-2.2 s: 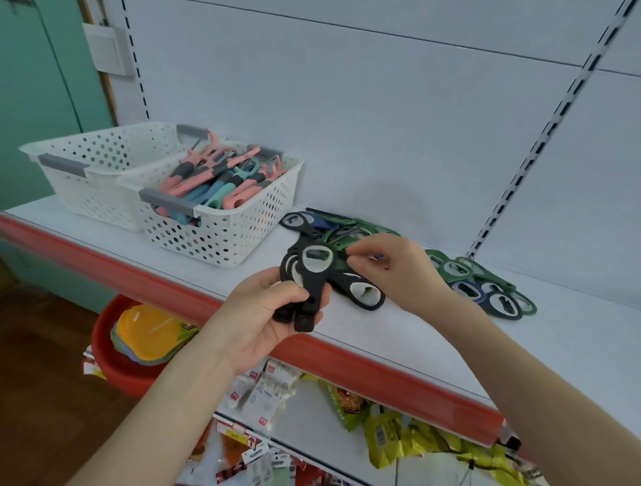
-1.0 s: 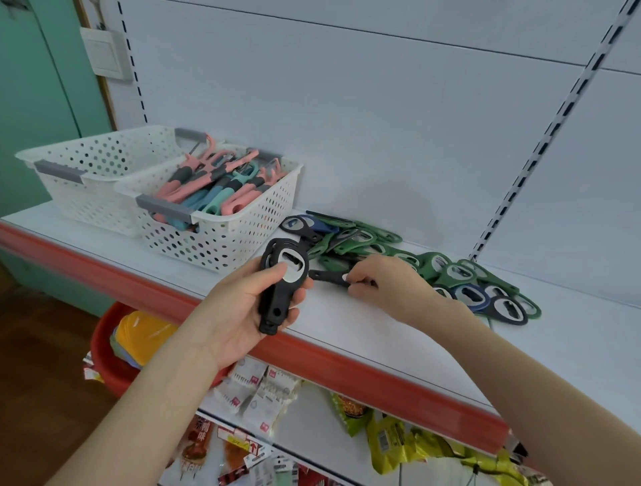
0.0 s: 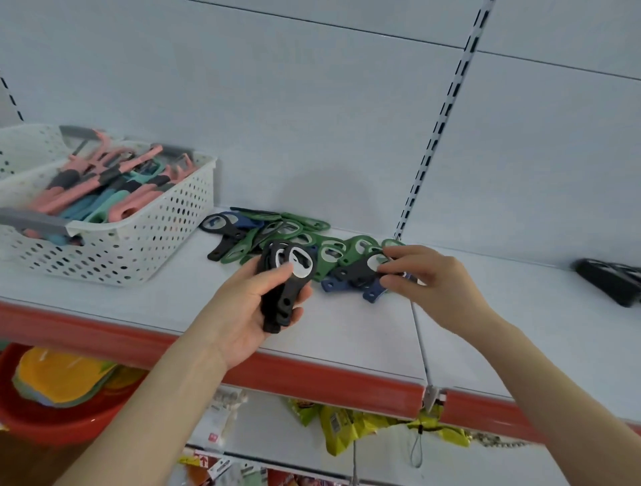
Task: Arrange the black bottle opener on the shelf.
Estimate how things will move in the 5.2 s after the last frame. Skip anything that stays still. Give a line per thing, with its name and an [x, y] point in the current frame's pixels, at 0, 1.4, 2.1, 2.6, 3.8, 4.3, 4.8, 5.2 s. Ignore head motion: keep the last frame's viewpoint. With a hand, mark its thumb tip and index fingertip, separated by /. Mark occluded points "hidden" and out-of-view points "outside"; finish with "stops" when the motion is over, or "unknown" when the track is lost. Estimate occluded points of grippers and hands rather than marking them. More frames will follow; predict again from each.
stack of black bottle openers: [282, 284] [416, 309] [567, 310] [559, 334] [566, 320] [613, 288] [604, 299] [624, 300]
left hand: [300, 264]/[305, 254] [449, 293]/[449, 284] [584, 298]/[541, 276] [576, 339]/[552, 308] [565, 314]/[543, 286] [578, 244]/[579, 235] [583, 256]/[585, 255] [591, 256]/[595, 255]
right hand: [382, 277]/[372, 267] [453, 296]/[427, 287] [573, 339]/[570, 314] [568, 357]/[551, 301] [594, 343]/[588, 319] outside/[593, 301] [632, 295]/[623, 299] [609, 314]/[631, 285]

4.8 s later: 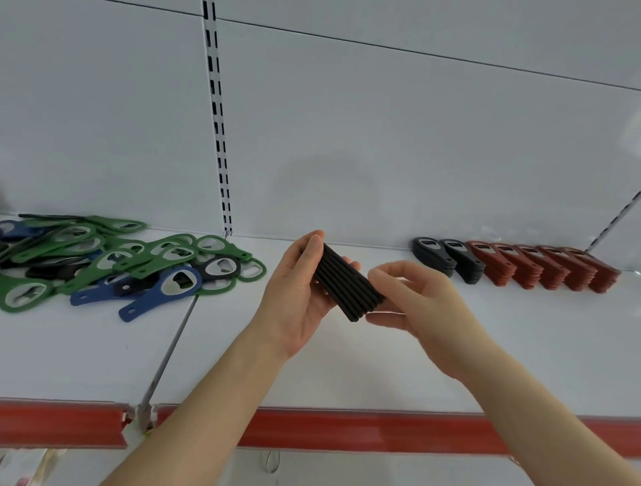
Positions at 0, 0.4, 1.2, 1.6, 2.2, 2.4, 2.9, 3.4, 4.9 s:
stack of black bottle openers: [346, 283] [362, 281] [415, 276] [402, 258] [403, 254] stops
left hand: [324, 238]/[335, 237] [337, 238]/[350, 236] [344, 311]/[334, 291] [344, 309]/[337, 285] [348, 309]/[336, 286] [343, 310]/[336, 285] [344, 310]/[336, 285] [344, 310]/[337, 285] [346, 307]/[339, 280]
right hand: [367, 276]/[363, 280] [347, 298]/[353, 266] [422, 286]/[423, 282] [414, 270]/[414, 259] [415, 269]/[417, 264] [420, 268]/[419, 256] [415, 265]/[419, 260] [414, 259]/[417, 257] [414, 256]/[422, 268]

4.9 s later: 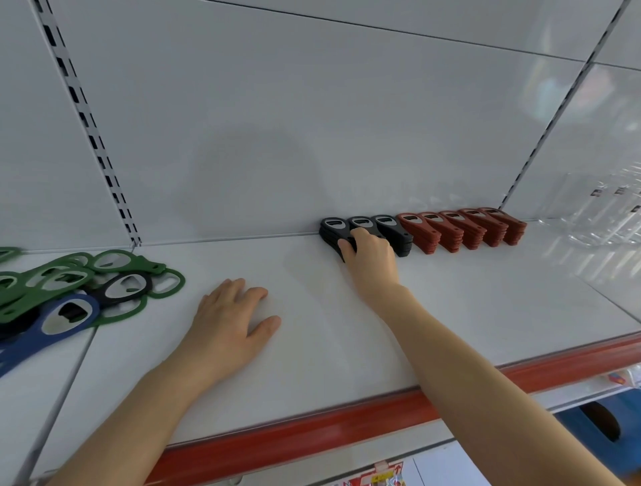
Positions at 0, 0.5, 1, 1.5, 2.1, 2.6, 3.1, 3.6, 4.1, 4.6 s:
black bottle opener: [118, 290] [118, 290] [118, 290] [118, 290] [113, 282] [14, 315] [16, 309] outside hidden hidden
left hand: [277, 305]/[268, 277] [277, 308]/[269, 279] [267, 315]/[251, 296] [28, 383]/[25, 358] outside outside outside outside outside outside
right hand: [344, 238]/[353, 249] [345, 239]/[356, 248] [321, 257]/[321, 239] [114, 291]/[125, 292] [118, 270]/[119, 258] [2, 273]/[18, 287] [42, 282]/[58, 276] outside outside outside

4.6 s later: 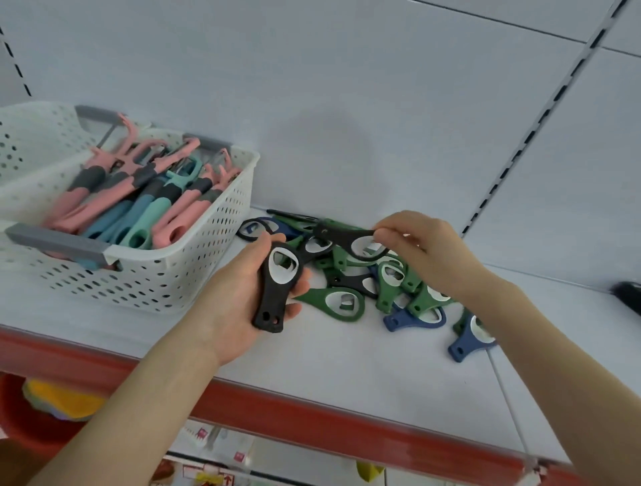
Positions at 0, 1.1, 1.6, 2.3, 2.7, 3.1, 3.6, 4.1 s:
stack of black bottle openers: [277, 286] [285, 296] [238, 304] [259, 289] [262, 286] [301, 305] [301, 311] [308, 313]
black bottle opener: [353, 241] [294, 272] hidden hidden hidden hidden hidden hidden
black bottle opener: hidden hidden hidden [292, 213] [312, 222] hidden hidden hidden
black bottle opener: [359, 284] [359, 284] [359, 284] [359, 284] [359, 284] [359, 284] [362, 287] [347, 278]
left hand: [272, 230]/[297, 235] [295, 252]/[311, 255] [255, 271]/[251, 243] [263, 242]/[264, 232] [247, 229]/[269, 235] [323, 276]/[336, 254] [306, 256]/[316, 252] [309, 249]/[324, 265]
right hand: [374, 229]/[367, 235] [306, 237]/[303, 238] [277, 240]/[283, 236] [312, 213]/[312, 219] [331, 200]/[325, 212] [317, 242]/[323, 248] [354, 291]/[350, 281] [345, 284]/[336, 261]

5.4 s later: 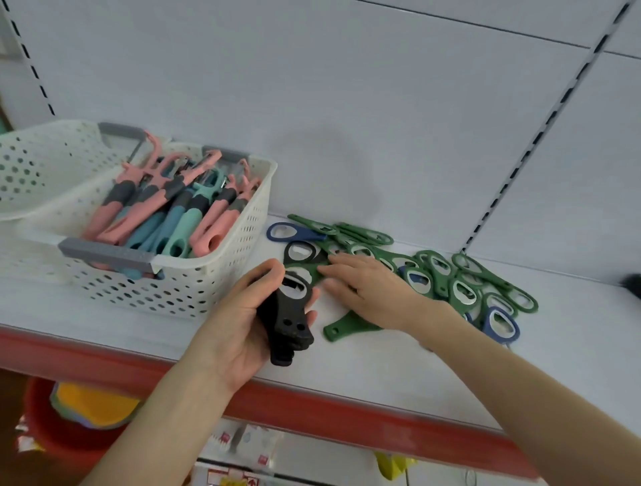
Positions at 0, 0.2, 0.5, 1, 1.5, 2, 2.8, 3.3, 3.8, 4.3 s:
stack of black bottle openers: [287, 317] [288, 316] [285, 313] [286, 314] [280, 309] [276, 311] [295, 308] [417, 291] outside outside
black bottle opener: hidden [321, 260] [316, 261] [334, 238] hidden hidden hidden hidden hidden hidden
left hand: [288, 267]/[290, 263] [290, 267]/[289, 263] [285, 264]/[287, 259] [287, 263]/[288, 261] [290, 271]/[287, 254] [281, 274]/[275, 249] [292, 251]/[296, 249] [425, 260]/[400, 234] outside outside
right hand: [325, 281]/[316, 267] [338, 268]/[359, 286] [303, 267]/[305, 251] [338, 229]/[339, 236] [306, 278]/[298, 274] [288, 266]/[317, 266] [319, 289]/[319, 288] [442, 297]/[406, 296] outside outside

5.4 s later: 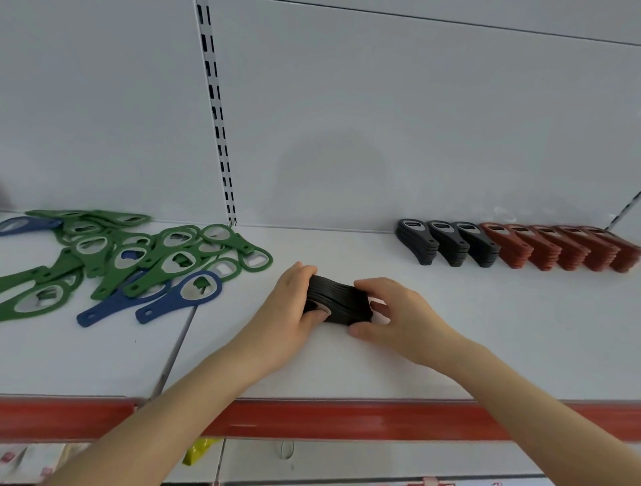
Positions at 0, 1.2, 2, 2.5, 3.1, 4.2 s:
stack of black bottle openers: [338, 301] [310, 274] [266, 265] [287, 261] [288, 257] [278, 247]
left hand: [326, 302]/[317, 258] [305, 246]/[305, 238] [242, 189]/[264, 207] [267, 207]/[269, 221] [272, 207]/[277, 214] [259, 200]/[264, 206]
right hand: [346, 323]/[346, 279] [333, 299]/[320, 283] [273, 264]/[260, 274] [260, 292]/[281, 283] [272, 291]/[279, 258] [277, 283]/[269, 251]

